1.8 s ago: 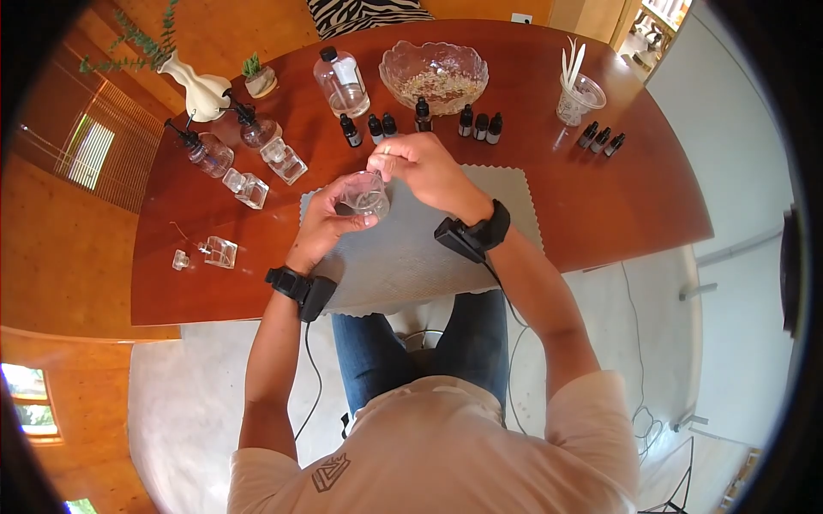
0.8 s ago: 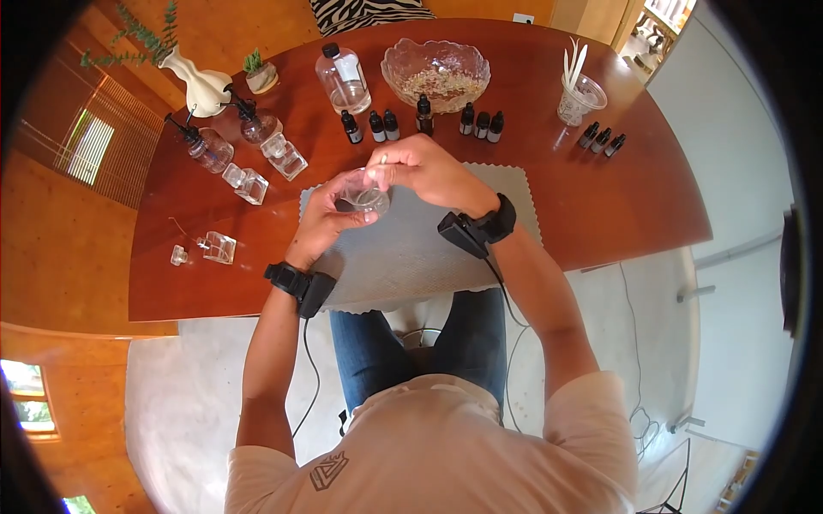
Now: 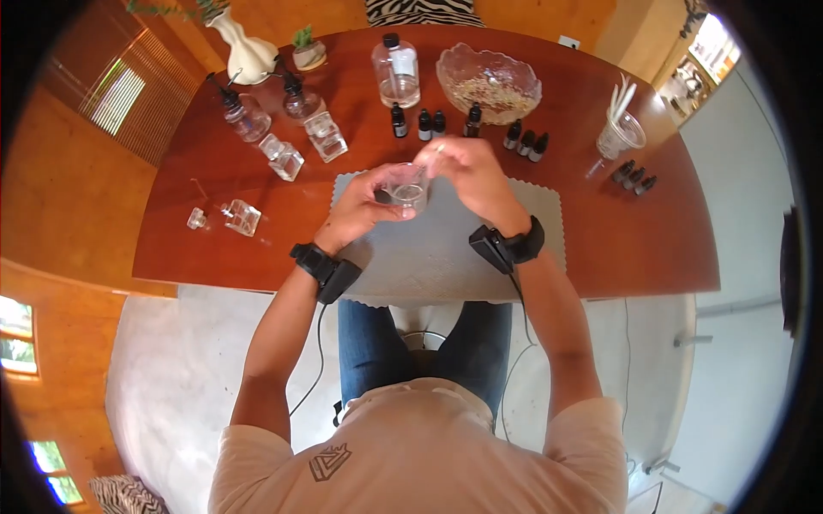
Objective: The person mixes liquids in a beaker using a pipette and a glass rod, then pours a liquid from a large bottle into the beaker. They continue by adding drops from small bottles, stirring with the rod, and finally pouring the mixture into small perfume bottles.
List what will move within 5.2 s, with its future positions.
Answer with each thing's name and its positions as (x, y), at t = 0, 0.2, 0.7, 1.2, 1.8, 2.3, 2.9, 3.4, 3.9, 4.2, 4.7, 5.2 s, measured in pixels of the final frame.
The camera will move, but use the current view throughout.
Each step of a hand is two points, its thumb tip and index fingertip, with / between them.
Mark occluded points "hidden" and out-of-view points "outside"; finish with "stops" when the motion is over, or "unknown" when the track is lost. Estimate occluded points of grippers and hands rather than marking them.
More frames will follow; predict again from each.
glass stirring rod: (424, 171) (422, 171) (419, 176) (418, 172) (418, 171) (416, 174) (416, 172) (417, 174) (417, 171) (415, 182) (415, 171) (409, 180)

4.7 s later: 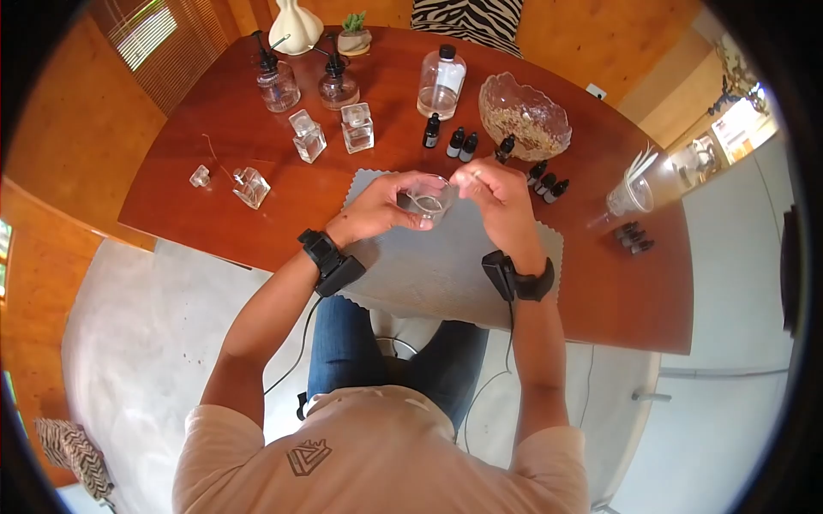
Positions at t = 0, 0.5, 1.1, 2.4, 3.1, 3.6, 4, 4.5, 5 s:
small glass beaker: (428, 200) (428, 200) (428, 201) (421, 203) (427, 196) (439, 187) stops
glass stirring rod: (449, 188) (441, 195) (444, 197) (673, 197) hidden hidden hidden hidden hidden
clear square perfume cap: (355, 114) (355, 114) (355, 114) (355, 114) (355, 114) (355, 114) (355, 113) (358, 115) (366, 81)
left hand: (431, 227)/(441, 185) (431, 230)/(442, 184) (431, 227)/(441, 183) (425, 224)/(440, 185) (433, 225)/(445, 186) (422, 215)/(428, 160) (341, 176)/(322, 133) (355, 145)/(344, 123) (348, 143)/(346, 128)
right hand: (458, 180)/(458, 182) (451, 184)/(451, 191) (457, 183)/(451, 187) (698, 195)/(691, 193) (647, 213)/(640, 211) (498, 190)/(493, 188) (342, 99)/(359, 93) (342, 118)/(360, 115) (357, 97)/(352, 81)

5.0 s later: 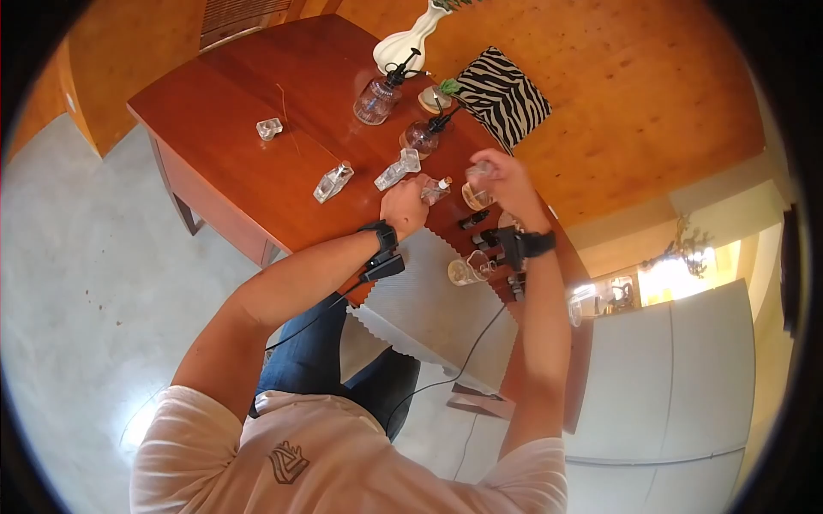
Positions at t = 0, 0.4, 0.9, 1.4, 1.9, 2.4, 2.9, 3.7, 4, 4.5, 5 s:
clear square perfume cap: (482, 171) (545, 290) (531, 326) hidden hidden hidden hidden hidden (533, 324) stops
spray pump with dip tube: (446, 182) (446, 182) (446, 182) (445, 185) (444, 186) (442, 182) (552, 239) (530, 309) (523, 328) stops
right hand: (472, 178)/(474, 164) (547, 297)/(548, 279) (527, 325)/(530, 315) (450, 184)/(455, 178) (447, 187)/(450, 182) (450, 180)/(451, 177) (553, 236)/(553, 236) (521, 318)/(528, 307) (484, 294)/(496, 264) (463, 285)/(477, 254) (602, 319)/(601, 311)

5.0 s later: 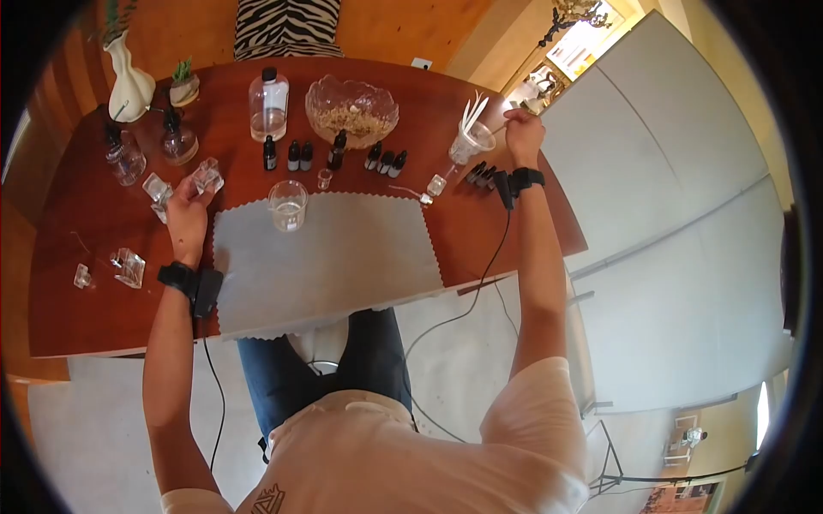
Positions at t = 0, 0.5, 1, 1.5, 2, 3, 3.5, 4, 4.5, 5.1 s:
small glass beaker: (288, 206) (288, 206) (288, 206) (288, 206) (288, 206) (288, 206) (271, 184) (220, 158) (216, 153) (211, 148)
small clear plastic funnel: hidden hidden hidden (345, 94) (203, 149) (203, 159) stops
right hand: (511, 122)/(504, 114) (466, 127)/(471, 121) (486, 122)/(486, 122) (361, 76)/(355, 87) (209, 134)/(210, 141) (302, 218)/(293, 171) (260, 199)/(264, 173) (211, 171)/(219, 153) (215, 167)/(220, 152) (216, 163)/(217, 146)

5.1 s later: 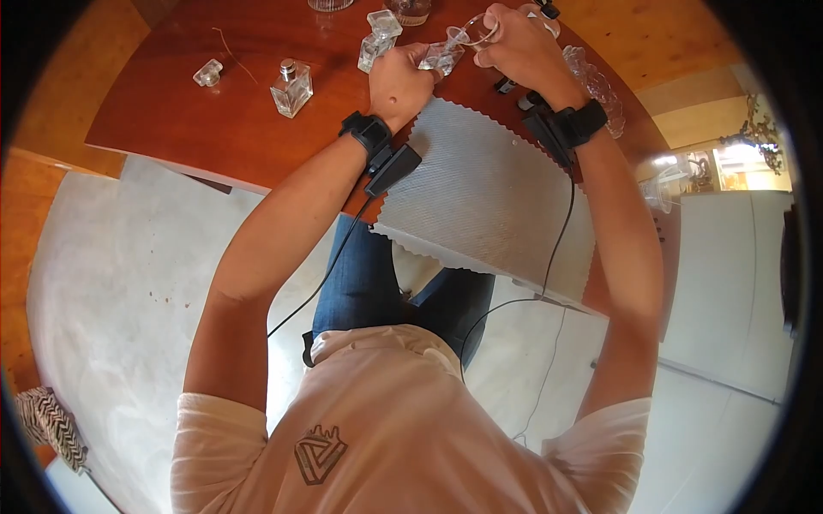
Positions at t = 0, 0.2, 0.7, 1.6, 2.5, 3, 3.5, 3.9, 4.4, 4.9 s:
small glass beaker: (485, 33) (484, 31) (482, 29) (483, 27) (522, 75) (565, 160) (560, 181) (558, 215) (567, 192) (562, 189)
right hand: (486, 52)/(497, 38) (487, 51)/(497, 35) (485, 47)/(495, 31) (479, 41)/(491, 30) (520, 79)/(516, 52) (550, 178)/(562, 140) (546, 196)/(562, 161) (542, 229)/(568, 189) (552, 207)/(568, 176) (565, 221)/(592, 180)

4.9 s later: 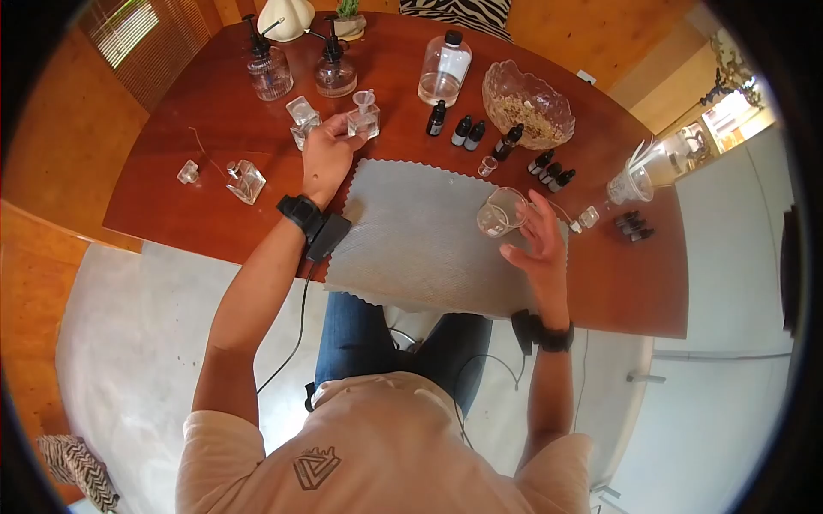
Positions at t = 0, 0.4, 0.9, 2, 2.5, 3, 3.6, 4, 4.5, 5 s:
spray pump with dip tube: (575, 226) (575, 226) (575, 226) (575, 226) (575, 226) (575, 226) (591, 212) (426, 78) (396, 66) (369, 105)
small clear plastic funnel: (364, 99) (364, 99) (364, 99) (563, 67) (667, 171) hidden hidden hidden hidden hidden
right hand: (505, 245)/(531, 194) (540, 272)/(563, 234) (513, 167)/(506, 137) (581, 69)/(569, 68) (667, 173)/(665, 162) (605, 219)/(607, 207) (595, 213)/(593, 212) (427, 78)/(436, 82) (383, 77)/(388, 77) (363, 106)/(366, 100)

